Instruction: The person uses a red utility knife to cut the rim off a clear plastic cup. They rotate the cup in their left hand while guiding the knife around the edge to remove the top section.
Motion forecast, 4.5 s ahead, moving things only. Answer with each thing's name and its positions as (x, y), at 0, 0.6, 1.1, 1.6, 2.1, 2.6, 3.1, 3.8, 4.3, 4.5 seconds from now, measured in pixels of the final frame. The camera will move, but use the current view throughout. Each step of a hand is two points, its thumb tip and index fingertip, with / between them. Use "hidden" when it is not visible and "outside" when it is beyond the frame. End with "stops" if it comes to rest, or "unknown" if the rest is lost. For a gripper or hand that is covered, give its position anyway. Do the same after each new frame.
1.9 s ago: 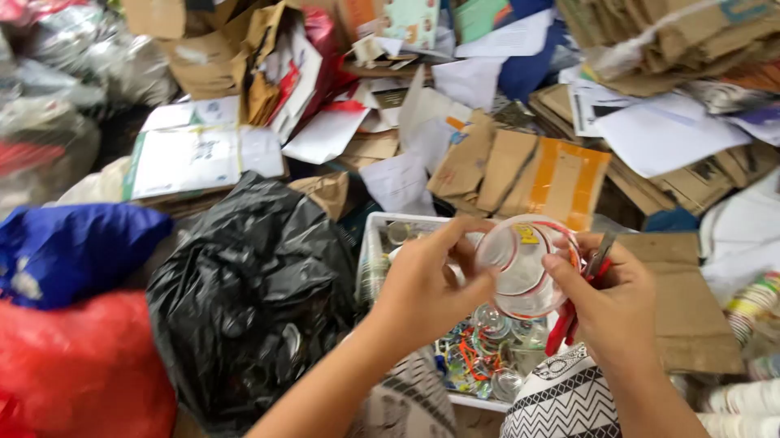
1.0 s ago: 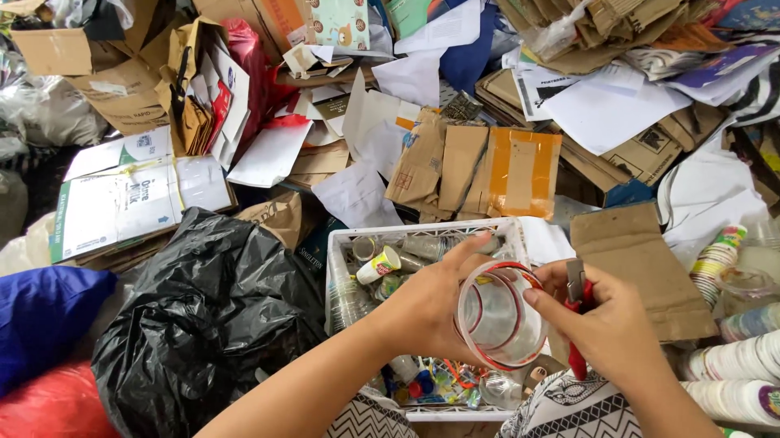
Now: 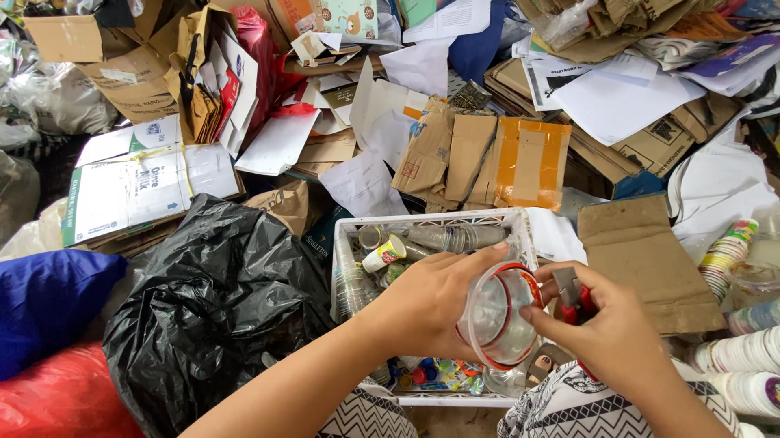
clear plastic cup with red stripes: (500, 314) (494, 307) (449, 322) (432, 350) (455, 320) (459, 316) (440, 324) (448, 326) (465, 309) (470, 307)
red utility knife: (575, 307) (579, 303) (553, 323) (576, 288) (526, 311) (521, 316) (514, 318) (559, 268) (555, 314) (557, 311)
left hand: (490, 356)/(500, 246) (487, 355)/(490, 230) (442, 359)/(477, 308) (413, 397)/(451, 337) (439, 368)/(462, 290) (446, 367)/(465, 294) (434, 356)/(466, 307) (421, 378)/(467, 308) (455, 359)/(476, 256) (454, 336)/(482, 262)
right hand: (530, 322)/(531, 291) (539, 303)/(538, 307) (520, 331)/(521, 331) (543, 294)/(544, 294) (491, 337)/(500, 316) (514, 336)/(506, 325) (511, 342)/(512, 323) (538, 283)/(529, 251) (514, 295)/(504, 286) (516, 293)/(511, 278)

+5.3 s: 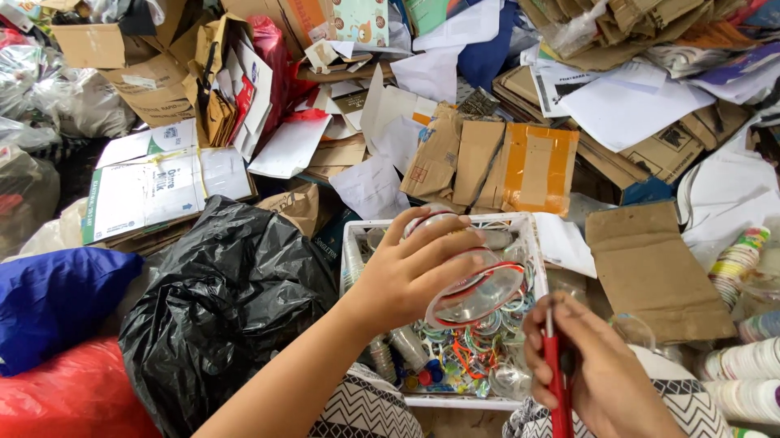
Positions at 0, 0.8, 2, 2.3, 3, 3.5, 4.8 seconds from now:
clear plastic cup with red stripes: (463, 274) (464, 262) (464, 269) (461, 264) (474, 274) (470, 262) (444, 261)
red utility knife: (555, 371) (550, 371) (558, 370) (556, 370) (565, 365) (553, 363) (536, 375)
left hand: (471, 279)/(482, 257) (500, 287)/(495, 289) (494, 279)/(506, 295) (496, 276)/(507, 281) (479, 287)/(488, 250) (471, 260)/(427, 186) (437, 262)/(419, 184)
right hand: (555, 308)/(534, 316) (546, 305)/(521, 322) (544, 299)/(527, 309) (544, 299)/(525, 308) (555, 294)/(538, 310) (549, 292)/(526, 291) (521, 293)/(505, 310)

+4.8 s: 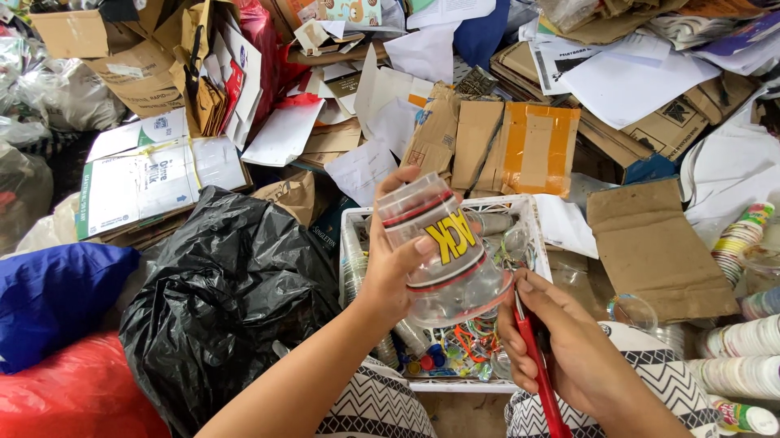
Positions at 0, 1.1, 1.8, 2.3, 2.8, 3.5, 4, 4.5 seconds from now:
clear plastic cup with red stripes: (441, 249) (445, 246) (444, 242) (440, 242) (438, 241) (441, 232) (450, 245) (450, 243)
red utility knife: (537, 363) (544, 360) (543, 352) (540, 357) (538, 357) (544, 333) (546, 331) (551, 316)
left hand: (434, 252)/(414, 171) (449, 237)/(410, 181) (452, 230)/(414, 181) (448, 228)/(408, 182) (453, 226)/(410, 183) (428, 211)/(433, 186) (448, 224)/(450, 199) (468, 231)/(435, 187)
right hand: (521, 280)/(505, 298) (528, 280)/(509, 297) (523, 269)/(505, 289) (521, 271)/(501, 279) (518, 270)/(499, 277) (507, 295)/(495, 256) (505, 302)/(505, 294) (511, 296)/(509, 292)

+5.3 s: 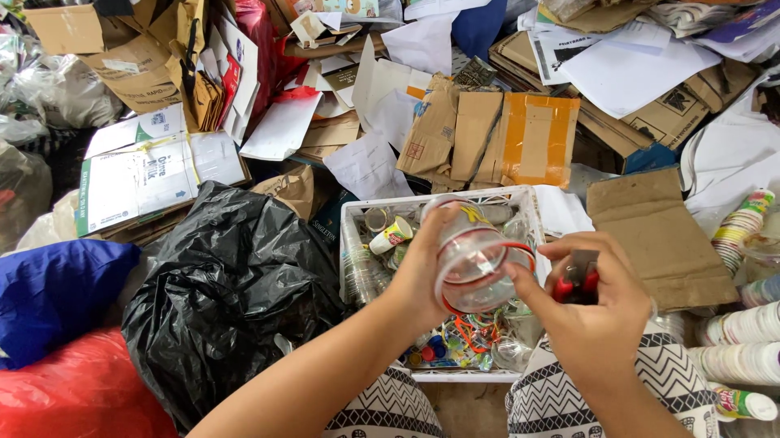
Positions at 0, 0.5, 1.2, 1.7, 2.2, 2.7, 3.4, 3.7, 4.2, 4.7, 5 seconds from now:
clear plastic cup with red stripes: (475, 259) (480, 266) (484, 271) (493, 253) (459, 209) (444, 213) (436, 220) (433, 218) (440, 218) stops
red utility knife: (576, 280) (574, 287) (574, 295) (582, 267) (550, 312) (532, 278) (515, 281) (519, 274) (513, 274) (511, 274) (519, 295)
left hand: (448, 210)/(479, 223) (459, 218)/(484, 229) (457, 217)/(499, 241) (455, 221)/(493, 220) (428, 194)/(461, 186) (448, 211)/(422, 186) (424, 203)/(407, 190) (416, 202)/(403, 189) (432, 202)/(411, 191) (432, 200)/(418, 197) (418, 192)/(420, 194)
right hand: (516, 273)/(546, 258) (522, 270)/(540, 258) (529, 267)/(546, 263) (545, 251)/(557, 246) (521, 275)/(521, 264) (513, 272)/(514, 261) (499, 282)/(500, 280) (507, 277)/(503, 271) (500, 275)/(501, 272) (494, 272)/(508, 294) (491, 274)/(494, 298)

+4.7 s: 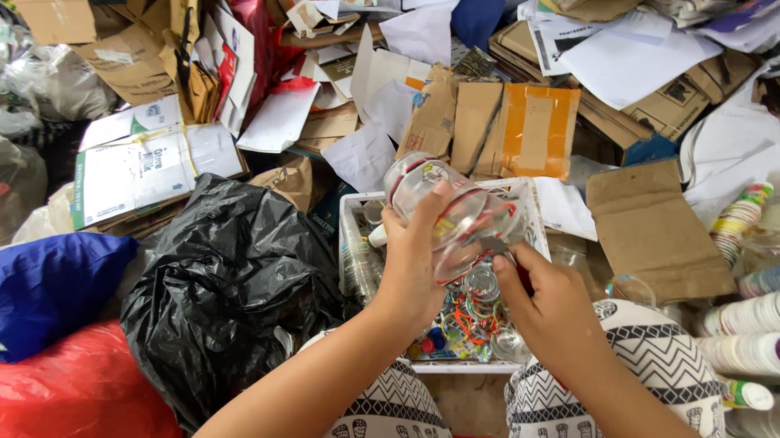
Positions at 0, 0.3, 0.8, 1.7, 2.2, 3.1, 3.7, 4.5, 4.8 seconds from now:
clear plastic cup with red stripes: (451, 218) (447, 214) (452, 215) (449, 213) (466, 229) (419, 199) (437, 204) (330, 282) (338, 331)
red utility knife: (517, 269) (525, 290) (519, 290) (522, 276) (517, 280) (516, 293) (505, 280) (555, 322) (529, 341)
left hand: (438, 193)/(423, 191) (424, 186)/(425, 188) (429, 187)/(434, 185) (430, 188)/(430, 189) (438, 191)/(471, 199) (374, 181)/(411, 169) (414, 182)/(413, 182) (327, 275)/(383, 222) (319, 333)/(402, 255)
right hand: (499, 267)/(514, 289) (497, 268)/(499, 293) (491, 274)/(489, 291) (484, 289)/(504, 253) (491, 291)/(474, 271) (504, 239)/(498, 226) (493, 261)/(483, 266) (555, 268)/(549, 251) (500, 347)/(508, 321)

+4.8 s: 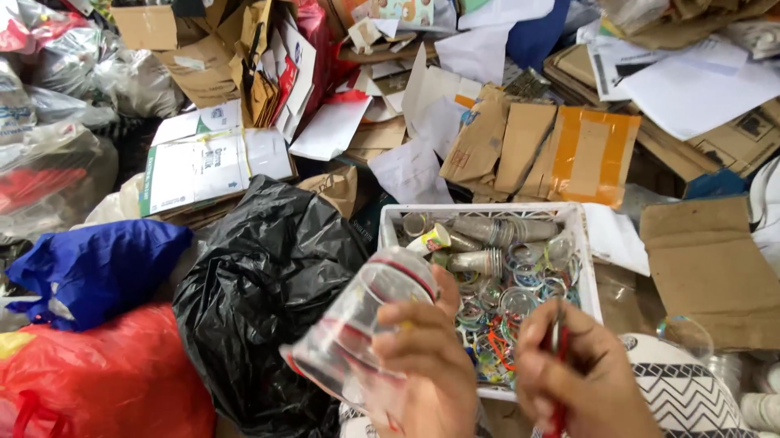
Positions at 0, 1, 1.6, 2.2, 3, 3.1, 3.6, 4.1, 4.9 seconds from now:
clear plastic cup with red stripes: (366, 335) (423, 348) (460, 165) (470, 179) (481, 178) (476, 176) (471, 181) (482, 177) (483, 176)
red utility knife: (556, 365) (555, 386) (574, 226) (540, 237) (538, 228) (537, 230) (527, 229) (550, 257) (550, 255)
left hand: (348, 335)/(432, 266) (406, 339)/(500, 298) (426, 130)/(462, 130) (454, 143)/(473, 152) (464, 139)/(478, 152) (460, 139)/(475, 149) (445, 152)/(472, 155) (490, 168)/(442, 148) (475, 167)/(461, 145)
right hand: (524, 368)/(535, 342) (523, 431)/(536, 383) (599, 165)/(606, 153) (525, 202)/(518, 226) (526, 208)/(534, 249) (525, 209)/(534, 248) (514, 206)/(521, 246) (522, 217)/(531, 220) (534, 210)/(537, 213)

